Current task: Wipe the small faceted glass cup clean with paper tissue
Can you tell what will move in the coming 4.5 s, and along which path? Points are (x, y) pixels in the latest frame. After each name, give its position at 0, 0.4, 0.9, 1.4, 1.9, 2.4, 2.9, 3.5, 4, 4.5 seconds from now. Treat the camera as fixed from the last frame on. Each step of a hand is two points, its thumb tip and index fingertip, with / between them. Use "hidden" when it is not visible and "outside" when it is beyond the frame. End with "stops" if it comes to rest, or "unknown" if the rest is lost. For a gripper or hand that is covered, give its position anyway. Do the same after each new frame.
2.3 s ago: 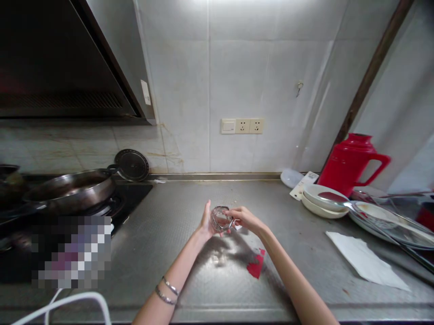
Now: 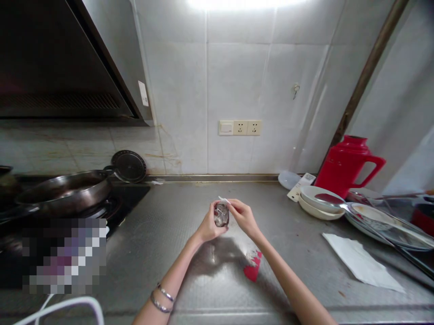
small folded white tissue: (224, 200) (219, 209) (218, 212) (221, 207) (230, 204) (221, 202) (223, 208) (220, 208) (223, 205) (234, 200)
right hand: (228, 205)/(222, 206) (224, 214)/(216, 208) (224, 218)/(216, 210) (227, 212)/(220, 208) (237, 206)/(231, 203) (226, 204)/(220, 202) (228, 217)/(217, 213) (228, 210)/(220, 206) (230, 211)/(222, 205) (241, 200)/(235, 202)

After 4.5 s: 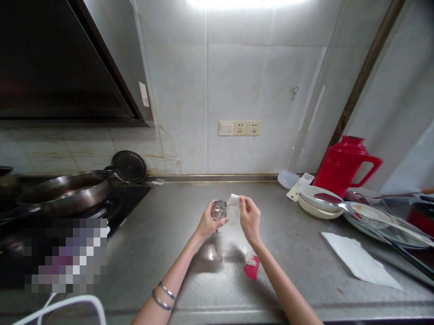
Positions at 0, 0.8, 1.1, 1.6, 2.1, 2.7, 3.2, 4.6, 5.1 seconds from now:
small folded white tissue: (234, 200) (225, 201) (227, 201) (224, 202) (222, 205) (222, 204) (222, 208) (218, 206) (223, 201)
left hand: (228, 220)/(220, 203) (228, 226)/(218, 197) (231, 230)/(218, 198) (230, 228)/(221, 204) (228, 228)/(221, 205) (230, 229)/(223, 205) (227, 223)/(218, 204) (225, 219)/(217, 203) (228, 224)/(220, 202)
right hand: (241, 199)/(235, 202) (223, 212)/(222, 201) (226, 206)/(224, 203) (228, 204)/(222, 204) (227, 208)/(221, 205) (228, 205)/(222, 204) (228, 208)/(220, 207) (223, 213)/(217, 212) (227, 204)/(222, 202)

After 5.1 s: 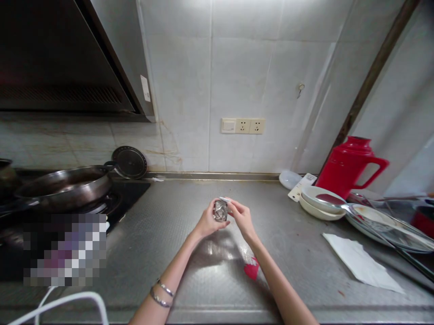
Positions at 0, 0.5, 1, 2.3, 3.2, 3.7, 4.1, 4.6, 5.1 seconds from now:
left hand: (229, 223)/(221, 200) (230, 227)/(216, 192) (230, 226)/(221, 200) (228, 227)/(223, 201) (227, 224)/(221, 200) (224, 215)/(216, 198) unknown
right hand: (229, 203)/(224, 200) (225, 207)/(224, 198) (229, 200)/(224, 203) (228, 201)/(222, 200) (229, 202)/(223, 200) (227, 208)/(220, 205) (225, 207)/(218, 205) (227, 208)/(221, 210) (227, 204)/(221, 204)

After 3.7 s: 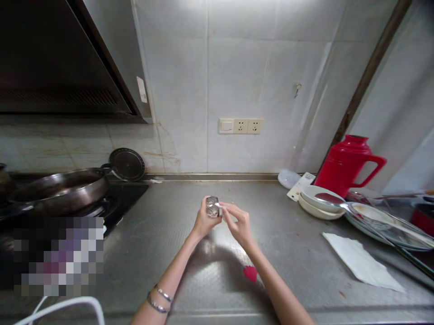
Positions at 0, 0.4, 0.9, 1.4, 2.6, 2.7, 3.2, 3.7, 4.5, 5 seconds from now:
small folded white tissue: (218, 206) (218, 205) (217, 205) (221, 202) (216, 210) (217, 210) (218, 206) (227, 198) stops
right hand: (225, 210)/(218, 207) (223, 208)/(216, 207) (225, 210)/(219, 212) (225, 206)/(219, 206) (218, 219)/(211, 221) (222, 214)/(216, 215) (222, 212)/(215, 211) (231, 198)/(226, 201) (220, 210)/(220, 197) (224, 199)/(221, 200)

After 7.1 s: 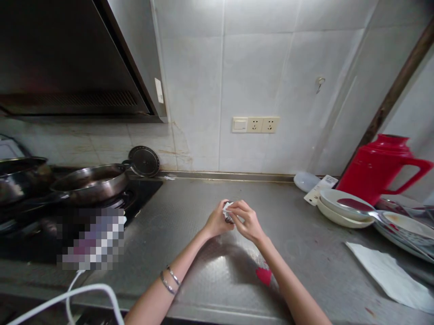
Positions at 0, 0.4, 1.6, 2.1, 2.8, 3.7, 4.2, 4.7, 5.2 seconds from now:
small folded white tissue: (228, 209) (230, 198) (228, 204) (238, 199) (231, 207) (241, 198) (232, 205) (238, 202) (239, 203)
left hand: (235, 226)/(232, 204) (237, 225)/(231, 202) (239, 222)/(232, 209) (240, 222)/(230, 206) (239, 218)/(231, 207) (238, 217)/(230, 206) (237, 213)/(230, 207) (240, 221)/(233, 206) (240, 229)/(235, 208)
right hand: (230, 214)/(223, 214) (236, 203)/(230, 199) (233, 208)/(228, 204) (243, 202)/(237, 199) (237, 210)/(230, 210) (245, 203)/(239, 199) (237, 210)/(231, 211) (238, 204)/(233, 201) (233, 210)/(233, 202)

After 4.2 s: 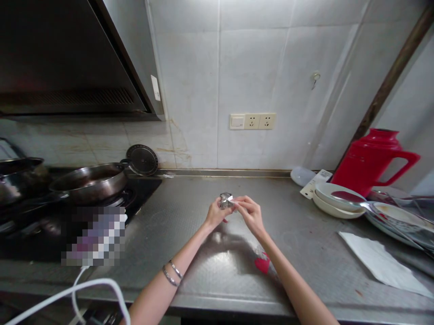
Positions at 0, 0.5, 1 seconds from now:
left hand: (236, 207)/(229, 201) (239, 214)/(232, 201) (239, 222)/(234, 203)
right hand: (236, 204)/(230, 205) (237, 198)/(232, 196) (232, 204)/(232, 197)

